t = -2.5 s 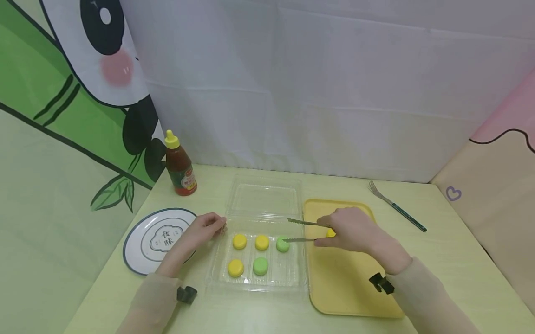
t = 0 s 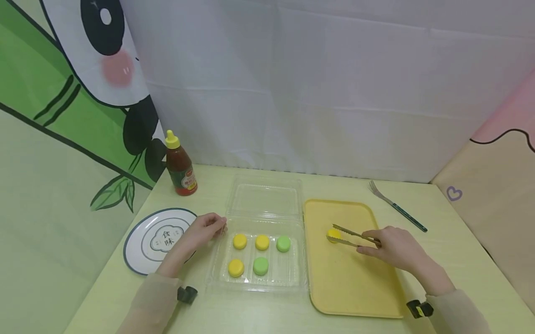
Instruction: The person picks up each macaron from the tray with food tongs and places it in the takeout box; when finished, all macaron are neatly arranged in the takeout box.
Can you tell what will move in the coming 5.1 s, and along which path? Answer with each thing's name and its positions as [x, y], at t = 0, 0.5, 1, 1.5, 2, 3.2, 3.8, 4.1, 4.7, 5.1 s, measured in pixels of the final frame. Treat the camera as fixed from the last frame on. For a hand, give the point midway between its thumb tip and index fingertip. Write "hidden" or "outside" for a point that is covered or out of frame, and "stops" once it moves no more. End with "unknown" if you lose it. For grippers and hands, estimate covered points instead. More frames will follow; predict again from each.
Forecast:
metal food tongs: [358, 239] [358, 240] [359, 240] [360, 240] [360, 240] [354, 232] [347, 229] [341, 230] [330, 237] [324, 242]
yellow macaron: [334, 236] [334, 236] [334, 236] [335, 236] [334, 236] [328, 227] [319, 223] [314, 225] [302, 234] [297, 239]
right hand: [350, 243] [351, 244] [351, 245] [353, 245] [353, 244] [348, 239] [340, 233] [335, 235] [324, 242] [319, 248]

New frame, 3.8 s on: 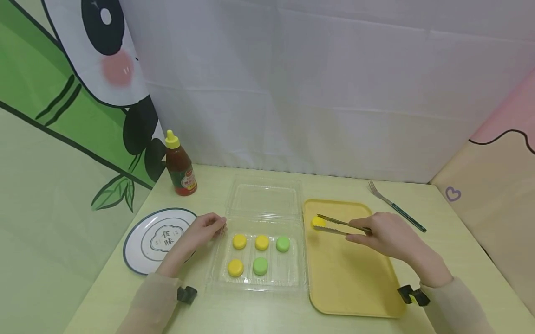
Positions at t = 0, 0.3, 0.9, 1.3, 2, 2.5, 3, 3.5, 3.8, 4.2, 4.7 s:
metal food tongs: [346, 228] [340, 229] [329, 237] [323, 242] [316, 250] [313, 255] [311, 260] [308, 263] stops
yellow macaron: [318, 223] [313, 225] [301, 233] [296, 239] [289, 249] [286, 256] [285, 262] stops
right hand: [339, 233] [334, 234] [323, 242] [318, 247] [313, 257] [315, 263] [312, 268] [307, 268] stops

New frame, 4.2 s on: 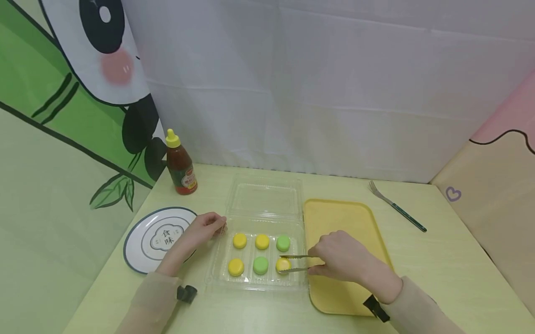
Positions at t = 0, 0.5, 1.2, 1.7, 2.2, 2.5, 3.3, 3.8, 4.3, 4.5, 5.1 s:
metal food tongs: [306, 263] [305, 264] [300, 266] [308, 257] [319, 239] [333, 228] [387, 217] [401, 233] [405, 245] [406, 245] [402, 250]
right hand: [307, 269] [305, 268] [302, 266] [309, 254] [327, 237] [345, 226] [384, 223] [398, 234] [399, 245] [400, 247] [400, 251]

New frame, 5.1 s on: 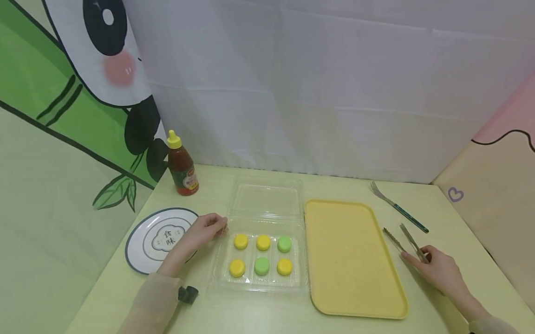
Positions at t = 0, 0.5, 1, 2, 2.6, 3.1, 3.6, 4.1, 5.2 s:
metal food tongs: [411, 249] [411, 251] [413, 252] [434, 266] stops
left hand: [220, 222] [220, 222] [219, 221] [215, 212] [216, 197] [222, 196] [223, 196] [223, 193] [220, 182]
right hand: [403, 252] [401, 256] [402, 258] [379, 222] [327, 201] [304, 198] [296, 199] [297, 196] [303, 188]

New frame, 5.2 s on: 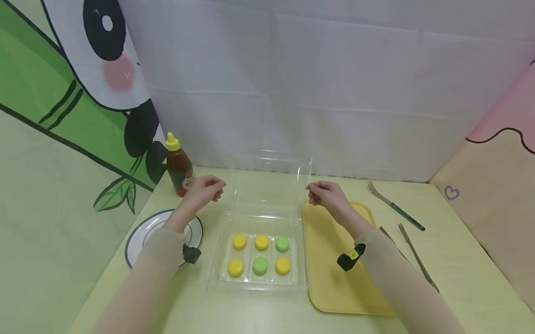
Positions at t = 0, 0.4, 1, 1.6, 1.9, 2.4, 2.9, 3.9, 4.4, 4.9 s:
clear plastic hinged takeout box: [262, 223] [262, 224] [262, 234] [260, 246] [260, 249] stops
left hand: [218, 183] [214, 187] [208, 198] [206, 217] [207, 226] [207, 240] [207, 242] [205, 255] [204, 260] [203, 260]
right hand: [300, 188] [302, 193] [303, 206] [303, 225] [302, 235] [300, 245] [300, 248] [300, 259] stops

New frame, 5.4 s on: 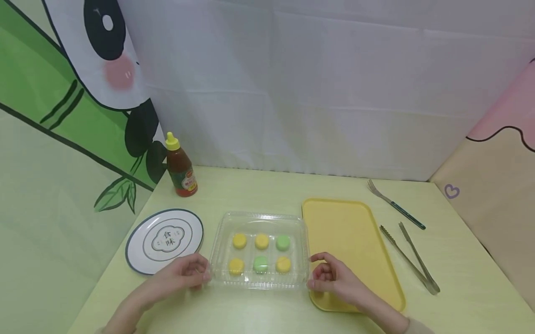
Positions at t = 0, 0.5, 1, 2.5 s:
left hand: [204, 271] [201, 281] [202, 284] [205, 284]
right hand: [301, 271] [301, 285] [300, 290] [298, 289]

